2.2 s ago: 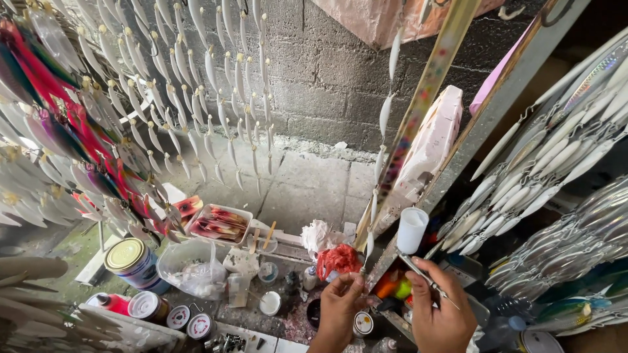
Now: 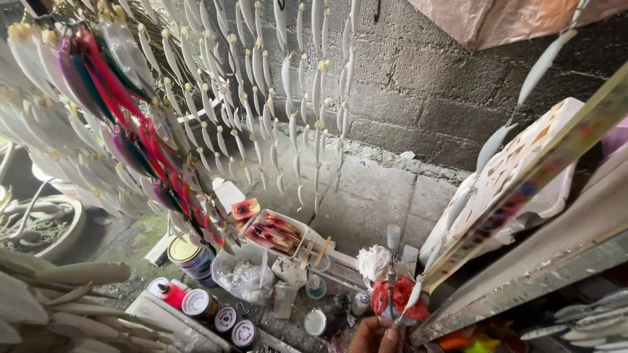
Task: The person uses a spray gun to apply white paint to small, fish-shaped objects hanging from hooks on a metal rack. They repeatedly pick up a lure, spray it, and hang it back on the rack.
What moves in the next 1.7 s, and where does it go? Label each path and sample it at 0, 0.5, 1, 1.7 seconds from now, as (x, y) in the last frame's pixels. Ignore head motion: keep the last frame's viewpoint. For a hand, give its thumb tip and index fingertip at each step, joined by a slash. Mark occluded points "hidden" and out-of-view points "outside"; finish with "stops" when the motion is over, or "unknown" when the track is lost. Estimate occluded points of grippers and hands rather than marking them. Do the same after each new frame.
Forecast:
string of white lures: (488, 155) (489, 151) (518, 169) (472, 170)
left hand: (394, 327)/(392, 324) (402, 336)/(393, 322) outside/(406, 340) (396, 329)/(399, 317)

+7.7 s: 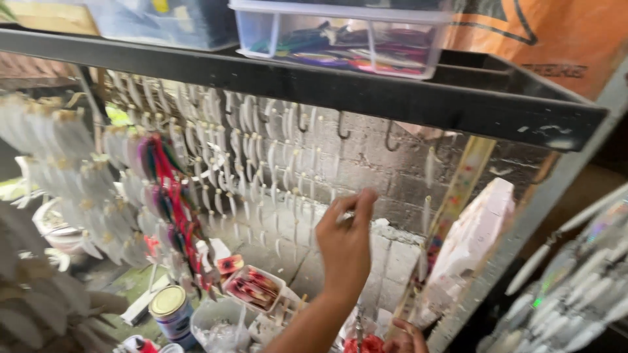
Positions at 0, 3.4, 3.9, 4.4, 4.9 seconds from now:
airbrush spray gun with white cup: (358, 320) (358, 320) (361, 298) (422, 241) (446, 214)
string of yellow-tipped white lures: (426, 214) hidden hidden (414, 215) (413, 217)
right hand: (407, 335)/(397, 320) (358, 333)/(367, 307) (359, 307)/(353, 301) (424, 259)/(426, 246) (447, 233)/(456, 216)

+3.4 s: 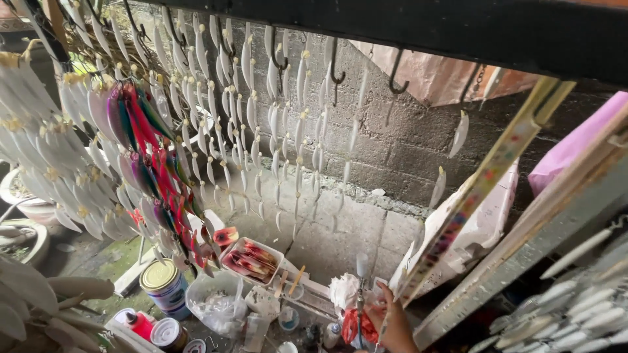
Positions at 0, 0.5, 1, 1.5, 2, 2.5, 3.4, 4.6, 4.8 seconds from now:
airbrush spray gun with white cup: (361, 282) (366, 272) (460, 222) (525, 194) (533, 177) (544, 153) (512, 184) (511, 192) (530, 164)
right hand: (366, 309)/(375, 283) (364, 282)/(358, 275) (463, 242)/(464, 227) (527, 220)/(539, 197) (536, 201)/(560, 181) (561, 175)/(579, 157) (523, 205)/(544, 190) (523, 214)/(539, 196) (543, 182)/(562, 172)

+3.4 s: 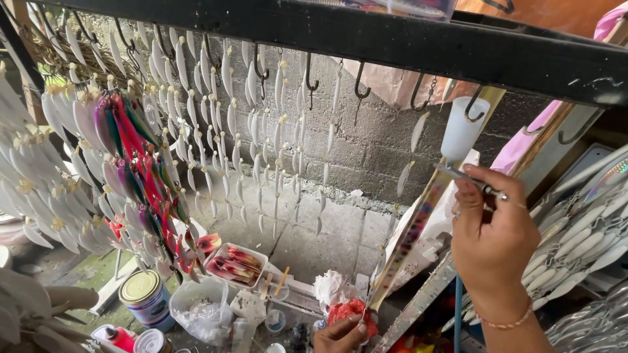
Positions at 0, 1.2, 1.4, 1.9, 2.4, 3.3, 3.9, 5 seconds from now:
airbrush spray gun with white cup: (457, 167) (456, 172) (468, 149) (452, 172) (463, 168) (476, 149) (476, 148) (427, 245)
left hand: (366, 325)/(361, 315) (365, 324)/(359, 314) (359, 321)/(356, 312) (361, 320)/(357, 310) (363, 323)/(358, 312) (362, 320)/(357, 310) (356, 320)/(352, 309) (354, 313)/(350, 306)
right hand: (466, 182)/(480, 169) (465, 188)/(476, 174) (477, 162)/(490, 154) (462, 188)/(477, 175) (469, 183)/(484, 170) (486, 163)/(500, 152) (485, 163)/(499, 151) (430, 270)/(458, 254)

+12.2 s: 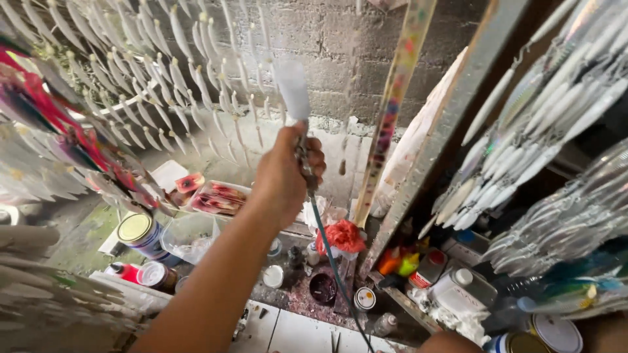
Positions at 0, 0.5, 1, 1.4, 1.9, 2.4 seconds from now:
airbrush spray gun with white cup: (300, 132) (274, 175) (292, 220) (306, 184) (314, 191) (317, 189)
string of yellow-tipped white lures: (350, 93) (350, 93) (350, 93) (358, 49) (370, 65) (379, 77)
left hand: (295, 125)/(316, 147) (287, 182)/(324, 194) (303, 217)/(324, 223) (274, 233)/(287, 228) unknown

